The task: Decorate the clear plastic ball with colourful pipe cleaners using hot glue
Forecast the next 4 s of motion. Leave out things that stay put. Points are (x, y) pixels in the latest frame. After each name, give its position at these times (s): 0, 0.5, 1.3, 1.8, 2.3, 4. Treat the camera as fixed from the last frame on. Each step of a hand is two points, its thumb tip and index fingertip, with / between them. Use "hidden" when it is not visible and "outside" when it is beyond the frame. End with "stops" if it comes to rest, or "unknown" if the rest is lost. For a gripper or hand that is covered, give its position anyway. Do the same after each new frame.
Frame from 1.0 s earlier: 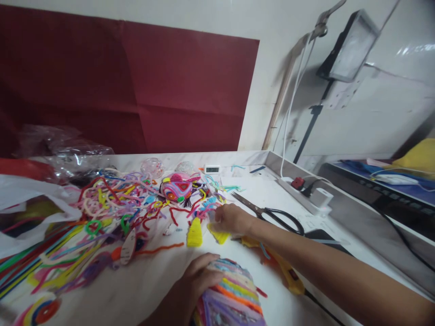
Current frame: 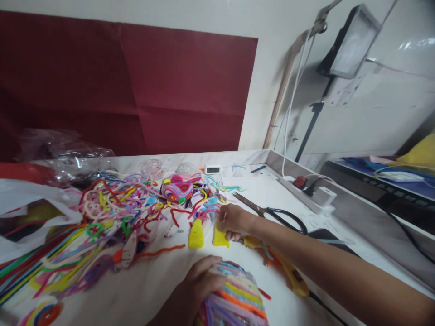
plastic ball wrapped in colourful pipe cleaners: (232, 298) (230, 305) (217, 289) (215, 289) (201, 268) (206, 274)
yellow hot glue gun: (275, 257) (275, 257) (275, 257) (275, 257) (275, 257) (292, 243)
left hand: outside/(222, 275) outside/(220, 275) outside/(196, 244) (212, 313)/(192, 239) (205, 288)/(185, 233) (216, 304)/(187, 234)
right hand: (220, 231)/(218, 224) (226, 236)/(217, 227) (256, 318)/(238, 250) outside/(239, 255) (296, 230)/(287, 232) (280, 258)/(290, 270)

